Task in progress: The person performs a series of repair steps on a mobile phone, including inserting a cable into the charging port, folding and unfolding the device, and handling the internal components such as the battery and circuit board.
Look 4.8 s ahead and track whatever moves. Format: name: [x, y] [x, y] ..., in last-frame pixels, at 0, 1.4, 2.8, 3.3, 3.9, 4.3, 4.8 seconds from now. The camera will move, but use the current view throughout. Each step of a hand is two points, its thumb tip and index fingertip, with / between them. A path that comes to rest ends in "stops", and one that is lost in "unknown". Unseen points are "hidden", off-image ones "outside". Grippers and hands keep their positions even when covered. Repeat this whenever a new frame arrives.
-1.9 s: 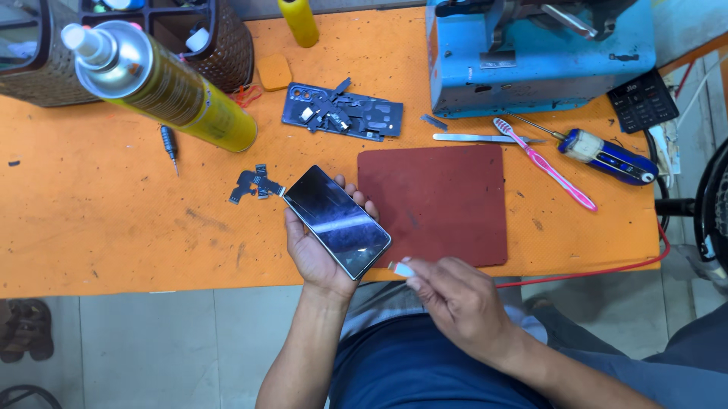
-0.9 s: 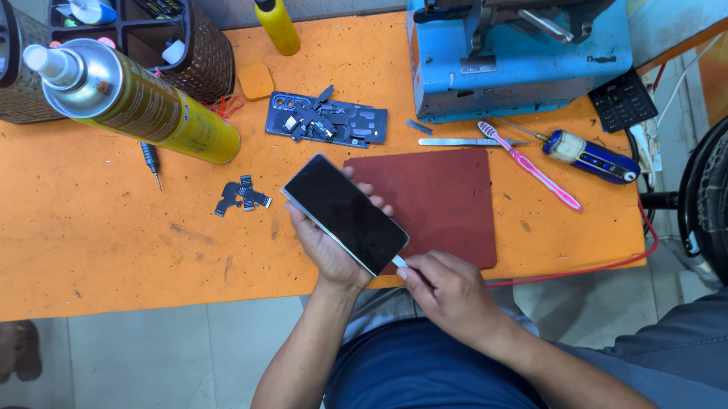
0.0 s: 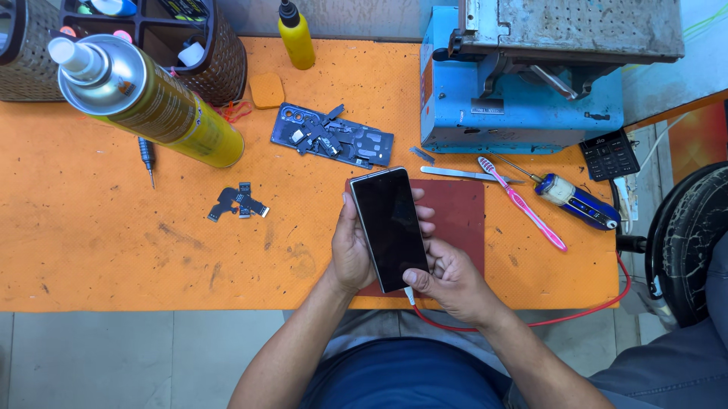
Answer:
foldable smartphone with back cover removed: [390, 231] [394, 232] [394, 227] [394, 227] [393, 229] [390, 238] [409, 227]
red charging cable with white plug: [411, 298] [413, 298] [418, 297] [420, 299] [422, 300] [415, 310] [434, 307]
left hand: [340, 194]/[413, 188] [390, 214]/[411, 183] [391, 203]/[409, 192] [389, 204]/[408, 193] [390, 206]/[405, 184] [334, 190]/[410, 186] [369, 201]/[398, 177]
right hand: [409, 272]/[400, 249] [411, 276]/[406, 256] [420, 262]/[406, 247] [439, 240]/[407, 244] [431, 254]/[406, 247] [408, 289]/[409, 273] [420, 277]/[418, 264]

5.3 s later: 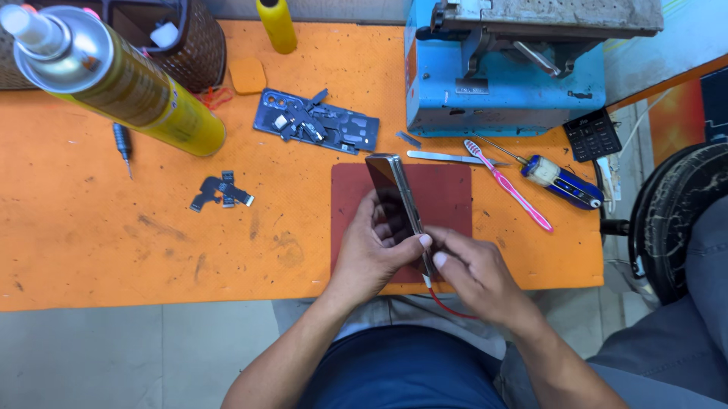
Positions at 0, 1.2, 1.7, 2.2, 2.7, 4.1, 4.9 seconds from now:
foldable smartphone with back cover removed: [399, 214] [409, 213] [397, 217] [403, 214] [402, 223] [399, 228] [399, 233]
red charging cable with white plug: [429, 284] [444, 292] [550, 285] [549, 285] [425, 301] [408, 301] [403, 304]
left hand: [426, 238]/[401, 194] [410, 256]/[409, 204] [405, 267]/[407, 214] [403, 263]/[404, 224] [422, 259]/[410, 213] [348, 197]/[433, 216] [348, 200]/[436, 223]
right hand: [439, 259]/[423, 228] [447, 259]/[430, 214] [448, 275]/[440, 210] [452, 269]/[445, 211] [435, 272]/[414, 226] [420, 261]/[401, 230] [415, 266]/[398, 222]

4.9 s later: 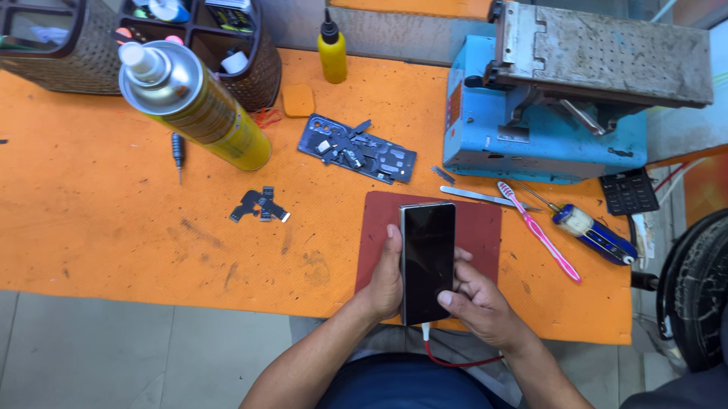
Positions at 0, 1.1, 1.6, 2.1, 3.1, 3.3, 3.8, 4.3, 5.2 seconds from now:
foldable smartphone with back cover removed: [428, 262] [456, 254] [411, 252] [408, 250] [421, 252] [417, 255] [404, 245] [399, 246] [407, 240]
red charging cable with white plug: [425, 333] [457, 316] [566, 384] [423, 328] [448, 354] [433, 331] [428, 313] [432, 304] [546, 355]
left hand: [383, 226]/[464, 256] [405, 227]/[460, 229] [380, 227]/[445, 223] [371, 224]/[445, 221] [405, 238]/[447, 219] [379, 229]/[448, 219] [360, 223]/[434, 211] [352, 226]/[425, 210] [358, 238]/[427, 215]
right hand: [440, 297]/[426, 252] [471, 282]/[467, 250] [400, 322]/[424, 266] [395, 332]/[421, 273] [435, 318]/[442, 272] [453, 305]/[450, 272] [425, 331]/[427, 312] [427, 309]/[424, 297] [429, 301]/[432, 261]

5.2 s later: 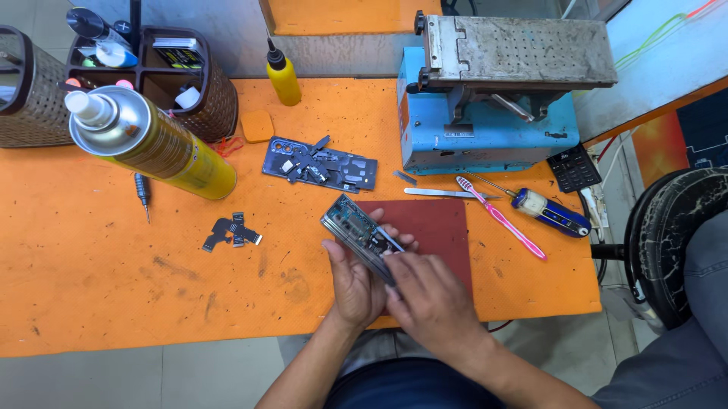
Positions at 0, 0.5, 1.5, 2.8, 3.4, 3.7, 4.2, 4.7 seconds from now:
foldable smartphone with back cover removed: [364, 239] [400, 233] [399, 265] [356, 253] [364, 258] [352, 261] [399, 261] [390, 271]
red charging cable with white plug: [500, 326] [431, 300] [400, 335] [413, 299] [420, 304] hidden hidden hidden
left hand: [316, 243]/[381, 213] [330, 234]/[382, 209] [359, 239]/[425, 254] [330, 240]/[367, 224] [348, 238]/[373, 231] [341, 243]/[364, 231] [377, 252]/[407, 231] [389, 268]/[402, 233]
right hand: [391, 294]/[388, 255] [431, 257]/[413, 243] [429, 246]/[430, 222] [402, 300]/[404, 289] [411, 300]/[416, 285] [432, 336]/[424, 308] [410, 291]/[401, 276] [433, 263]/[438, 237]

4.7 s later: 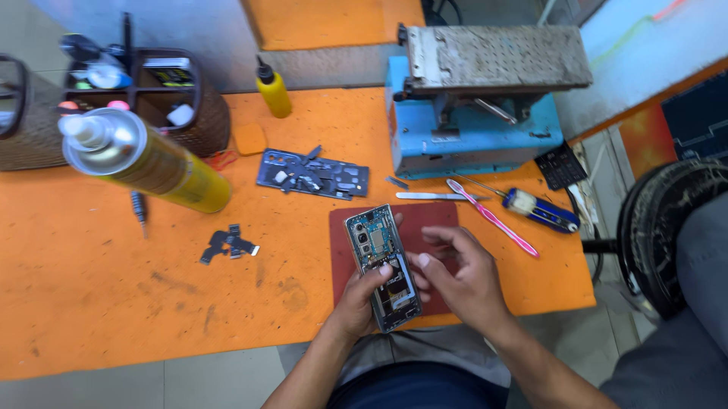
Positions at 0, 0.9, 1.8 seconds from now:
foldable smartphone with back cover removed: [383, 267] [400, 276] [401, 276]
left hand: [381, 263]/[394, 230] [409, 297]/[426, 265] [412, 296]/[429, 273]
right hand: [424, 257]/[428, 232] [415, 267]/[414, 232] [417, 266]/[413, 235]

